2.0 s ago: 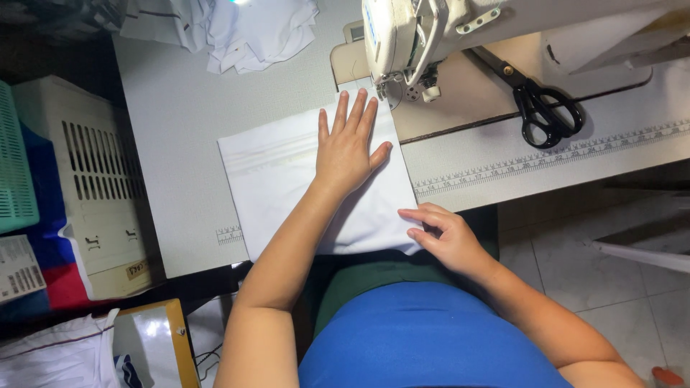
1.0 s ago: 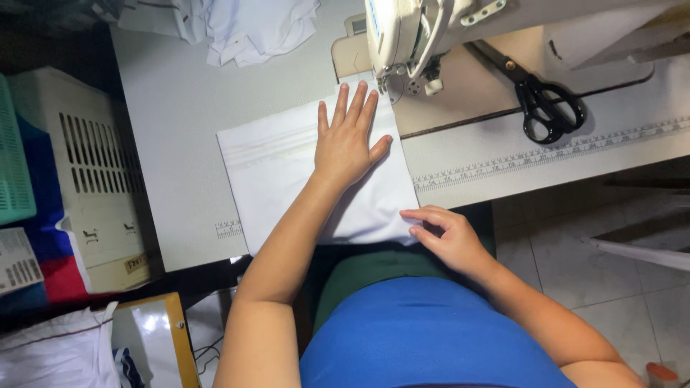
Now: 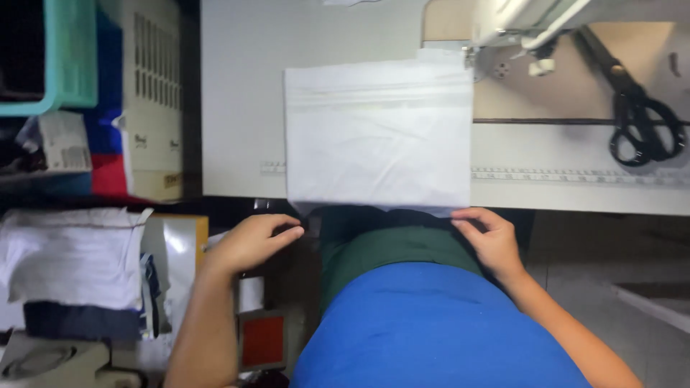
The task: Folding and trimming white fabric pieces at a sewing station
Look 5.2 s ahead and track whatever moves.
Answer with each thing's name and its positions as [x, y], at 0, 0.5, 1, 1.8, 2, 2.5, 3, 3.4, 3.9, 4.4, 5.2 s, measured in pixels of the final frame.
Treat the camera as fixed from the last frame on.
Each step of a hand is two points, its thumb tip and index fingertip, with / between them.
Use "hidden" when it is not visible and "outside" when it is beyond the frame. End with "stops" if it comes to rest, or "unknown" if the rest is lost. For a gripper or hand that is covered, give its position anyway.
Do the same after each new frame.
left hand: [301, 227]/[300, 224] [316, 207]/[301, 192] [395, 214]/[393, 198] [459, 215]/[448, 213] [458, 219]/[446, 218] [466, 232]/[445, 224] [280, 97]/[273, 94] [300, 87]/[289, 85] [304, 87]/[282, 54] [467, 139]/[468, 130] [476, 99]/[465, 98]
right hand: [455, 223]/[454, 214] [465, 213]/[465, 201] [458, 214]/[460, 211] [459, 223]/[463, 217] [477, 224]/[491, 206] [459, 214]/[459, 206] [462, 215]/[457, 203] [463, 214]/[457, 199] [459, 217]/[458, 195] [505, 184]/[504, 169] [509, 79]/[491, 78]

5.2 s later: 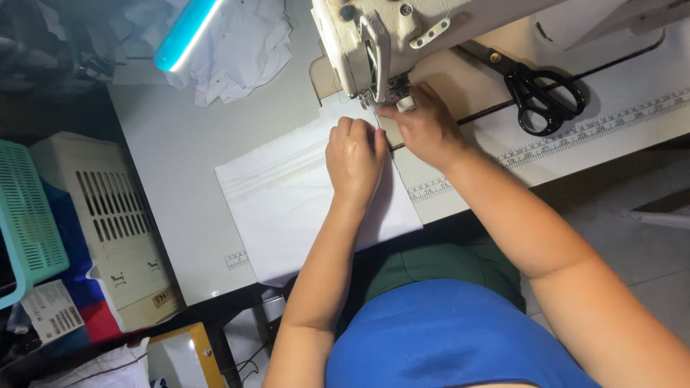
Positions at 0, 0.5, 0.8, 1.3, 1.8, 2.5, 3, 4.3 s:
left hand: [378, 134]/[368, 137] [364, 126]/[359, 133] [365, 126]/[359, 134] [366, 126]/[363, 133] [367, 125]/[361, 133] [375, 129]/[369, 135] [369, 140]/[367, 121] [215, 180]/[200, 171]

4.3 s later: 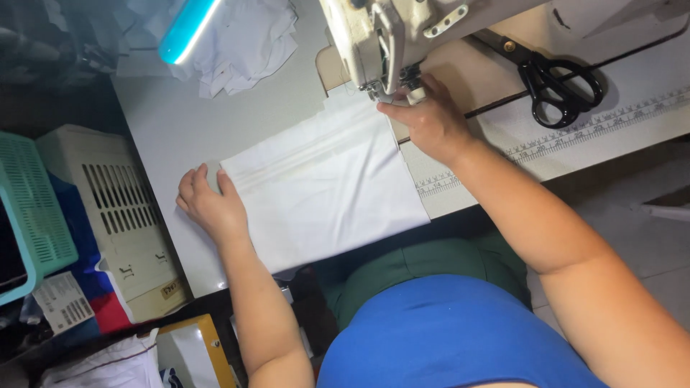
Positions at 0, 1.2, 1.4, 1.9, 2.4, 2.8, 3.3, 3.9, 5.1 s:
left hand: [221, 176]/[206, 167] [223, 177]/[217, 180] [221, 172]/[215, 175] [220, 171]/[215, 175] [237, 181]/[209, 172] [390, 258]/[384, 232] [405, 244]/[412, 232] [405, 243]/[406, 232] [414, 269]/[403, 236]
right hand: [406, 103]/[382, 108] [404, 106]/[378, 117] [398, 106]/[379, 117] [393, 109]/[382, 115] [415, 110]/[384, 109] [430, 256]/[432, 236] [418, 243]/[419, 242] [426, 226]/[421, 226] [421, 232]/[407, 230]

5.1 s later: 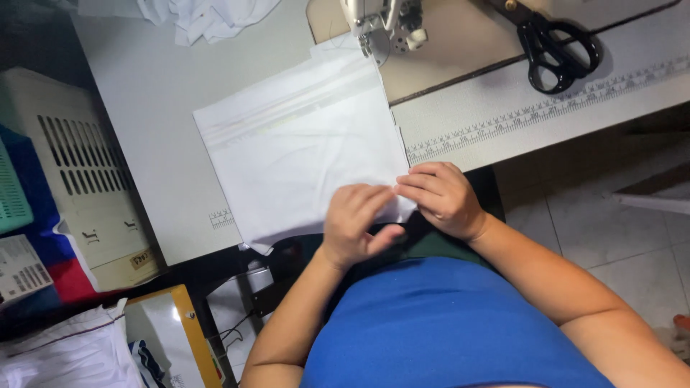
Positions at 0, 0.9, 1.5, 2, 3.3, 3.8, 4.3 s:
folded white fabric panel: [305, 150] [307, 152] [306, 150] [306, 150] [285, 114] [280, 104] [276, 95]
left hand: [403, 227]/[393, 192] [237, 156]/[220, 129] [236, 158]/[214, 131] [236, 157]/[214, 131] [216, 118]/[193, 95] [208, 108]/[185, 84] [201, 101]/[176, 75]
right hand: [411, 191]/[397, 189] [415, 189]/[397, 190] [414, 188]/[397, 190] [412, 187]/[395, 189] [389, 133]/[380, 138] [382, 117]/[372, 120] [398, 103]/[367, 103]

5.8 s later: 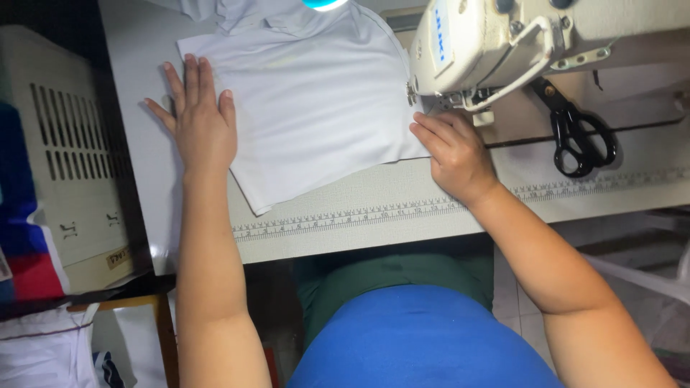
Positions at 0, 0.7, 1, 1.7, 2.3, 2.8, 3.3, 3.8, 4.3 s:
folded white fabric panel: [309, 102] [318, 120] [320, 119] [322, 117] [323, 116] [323, 116] [322, 120] [326, 102] [325, 113]
left hand: [227, 94]/[203, 61] [351, 5]/[364, 7] [346, 8]/[354, 3] [343, 3]/outside outside outside outside [373, 81]/[364, 35] [243, 57]/[215, 27]
right hand: [446, 137]/[413, 125] [450, 140]/[419, 127] [449, 136]/[419, 127] [449, 136]/[420, 127] [447, 136]/[420, 128] [446, 135]/[420, 127] [448, 134]/[421, 128] [451, 133]/[430, 136] [455, 131]/[430, 137]

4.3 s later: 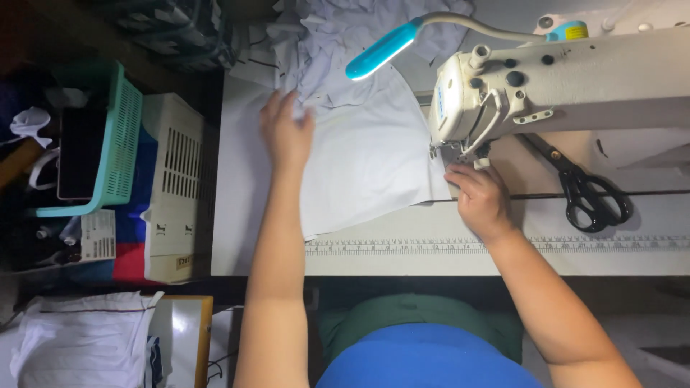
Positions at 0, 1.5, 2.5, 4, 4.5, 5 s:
folded white fabric panel: [361, 154] [363, 138] [352, 136] [358, 130] [358, 131] [354, 139]
left hand: [309, 114]/[294, 93] [422, 107]/[423, 76] [284, 104]/[262, 77] [327, 123]/[316, 94] [319, 148]/[305, 118] [309, 183]/[295, 155]
right hand: [465, 176]/[444, 179] [473, 171]/[454, 171] [417, 77]/[416, 73] [430, 67]/[427, 65] [441, 125]/[439, 115] [427, 218]/[425, 189]

